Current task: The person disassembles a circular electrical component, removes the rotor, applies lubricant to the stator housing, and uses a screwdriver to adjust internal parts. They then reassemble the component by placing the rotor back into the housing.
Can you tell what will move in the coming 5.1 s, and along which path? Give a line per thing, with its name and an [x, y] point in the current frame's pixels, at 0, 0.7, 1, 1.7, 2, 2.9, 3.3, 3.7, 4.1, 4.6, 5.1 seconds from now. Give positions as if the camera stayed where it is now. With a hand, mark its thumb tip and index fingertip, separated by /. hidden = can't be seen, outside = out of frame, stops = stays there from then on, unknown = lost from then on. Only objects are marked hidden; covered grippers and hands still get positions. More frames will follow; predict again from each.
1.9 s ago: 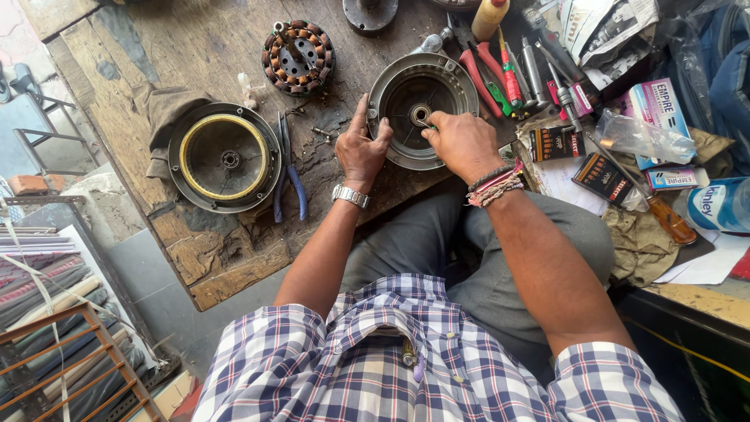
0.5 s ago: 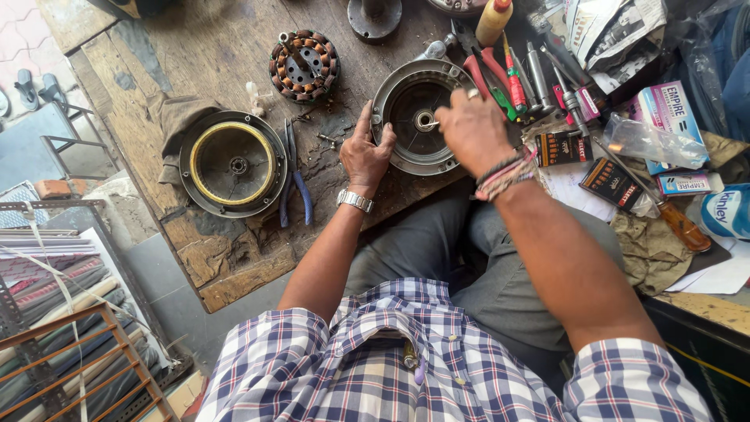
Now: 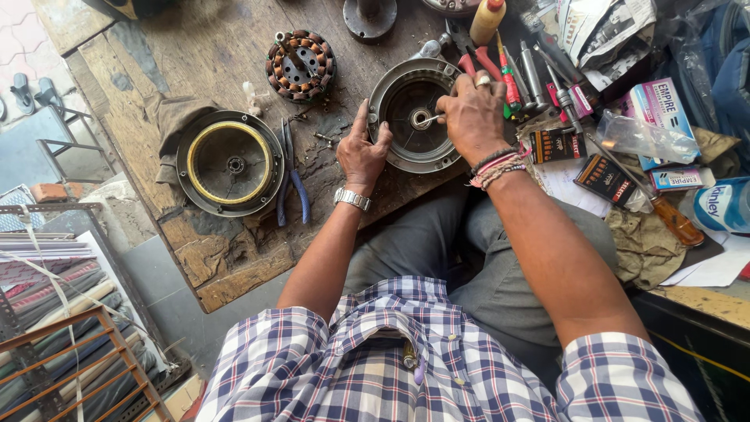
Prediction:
round metal motor housing with maroon back: [423, 115] [422, 114] [423, 117] [422, 133] [424, 134] [422, 129] [422, 129] [425, 129] [419, 122] stops
small green-handled screwdriver: [435, 117] [441, 125] [436, 137] [458, 125] [455, 132] [444, 126] [442, 126] [434, 127] [434, 125] [404, 141] [402, 136]
small metal bearing seal ring: [421, 118] [421, 118] [421, 118] [421, 118] [421, 118] [421, 118] [421, 118] [424, 132] [394, 137] [394, 132] [394, 127]
left hand: [386, 125]/[364, 98] [386, 125]/[365, 99] [384, 124]/[366, 107] [378, 129]/[357, 110] [376, 131]/[366, 134] [381, 131]/[370, 109] [381, 132]/[371, 108] [383, 133]/[372, 108] [379, 128]/[365, 109] [373, 127]/[366, 110] [368, 124]/[361, 109]
right hand: [439, 116]/[441, 112] [445, 129]/[445, 122] [441, 140]/[444, 135] [473, 124]/[474, 118] [470, 129]/[470, 124] [457, 122]/[450, 117] [453, 122]/[448, 119] [438, 127]/[443, 123] [431, 135]/[435, 122] [400, 144]/[397, 125] [402, 140]/[404, 129]

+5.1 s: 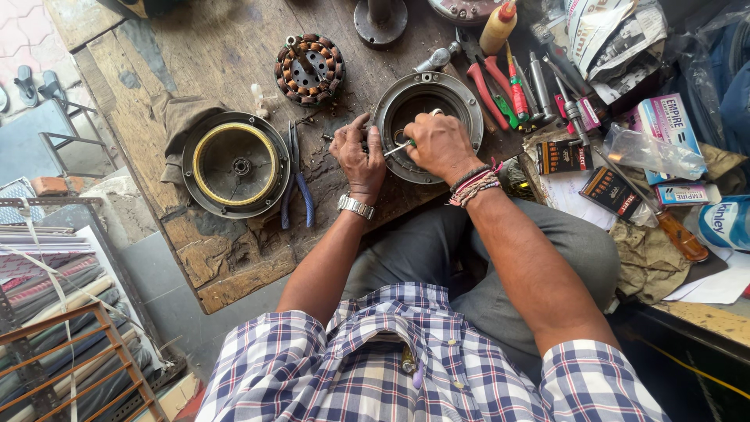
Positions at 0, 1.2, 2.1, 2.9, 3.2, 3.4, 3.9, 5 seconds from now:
small green-handled screwdriver: [408, 143] [410, 136] [414, 127] [474, 63] [527, 78] [532, 58] hidden [528, 65]
small metal bearing seal ring: [402, 136] [402, 125] hidden hidden [418, 44] stops
yellow oil bottle with red nozzle: [498, 28] [498, 28] [498, 28] [498, 28] [498, 28] [498, 28] [504, 23] [461, 119]
right hand: [408, 147]/[410, 136] [403, 142]/[407, 119] [410, 131]/[408, 112] [466, 77]/[471, 56] [522, 89]/[528, 70] [515, 63]/[535, 36] [491, 31]/[517, 6] [448, 136]/[458, 104]

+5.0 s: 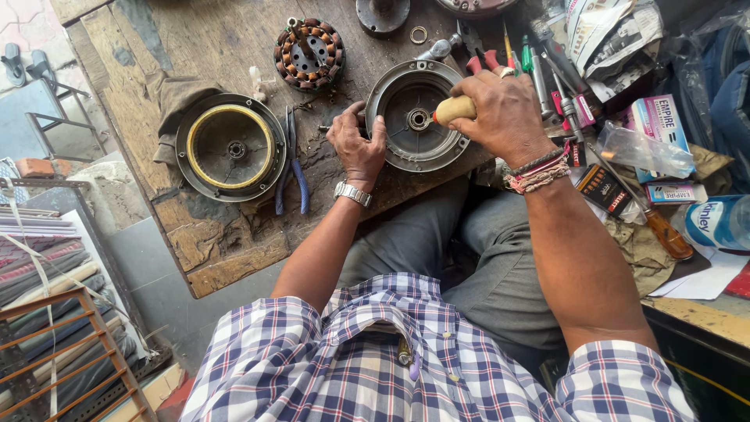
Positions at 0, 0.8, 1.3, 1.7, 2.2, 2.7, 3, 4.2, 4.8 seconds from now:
yellow oil bottle with red nozzle: [459, 110] [461, 107] [462, 99] [523, 48] [538, 24] [502, 19] stops
left hand: [379, 120]/[363, 102] [380, 122]/[365, 104] [379, 121]/[364, 104] [377, 123]/[363, 104] [377, 126]/[362, 102] [378, 127]/[364, 102] [377, 129]/[366, 103] [414, 133]/[423, 105] [343, 82]/[388, 134]
right hand: [445, 127]/[456, 95] [448, 127]/[457, 94] [448, 119]/[462, 86] [522, 48]/[540, 33] [528, 41]/outside [509, 40]/[528, 3] [465, 117]/[483, 129] [448, 91]/[469, 64] [437, 132]/[438, 52]

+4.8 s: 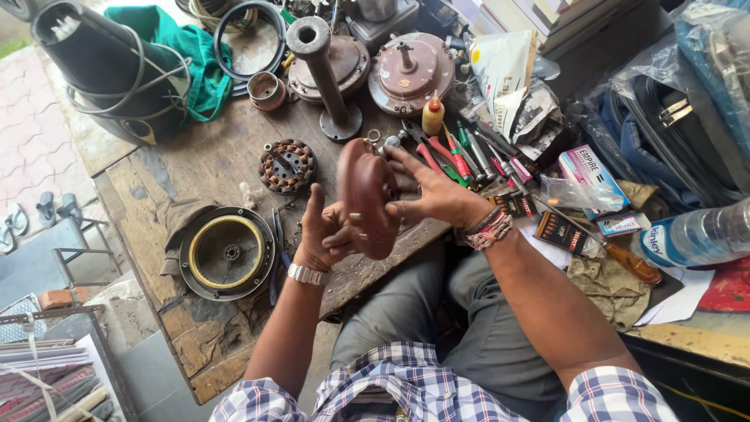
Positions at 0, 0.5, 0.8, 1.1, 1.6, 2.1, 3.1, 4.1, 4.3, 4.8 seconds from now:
round metal motor housing with maroon back: [368, 198] [355, 210] [365, 224] [355, 197] [364, 193] [370, 191] [394, 187] [403, 195] stops
left hand: [312, 185]/[356, 219] [300, 199]/[359, 228] [308, 191]/[343, 237] [297, 184]/[356, 209] [314, 182]/[369, 192] [323, 182]/[376, 187] [388, 190]/[383, 179] [412, 225]/[400, 206] [416, 229]/[406, 207] [407, 227]/[399, 204]
right hand: [391, 212]/[385, 149] [365, 229]/[364, 178] [397, 209]/[373, 186] [386, 196]/[390, 181] [388, 194]/[384, 158] [389, 195]/[387, 156] [412, 173]/[413, 150] [419, 175]/[422, 158] stops

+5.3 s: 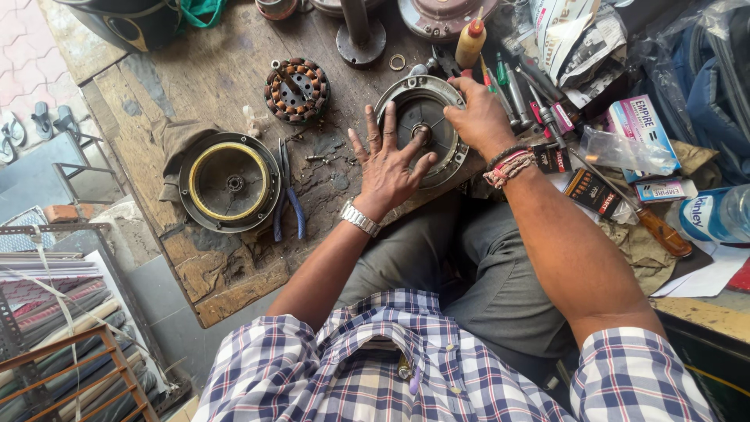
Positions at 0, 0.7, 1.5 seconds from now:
round metal motor housing with maroon back: [421, 131] [426, 123] [430, 116]
right hand: [447, 109]/[453, 84] [454, 103]/[459, 81] [457, 98]/[465, 76]

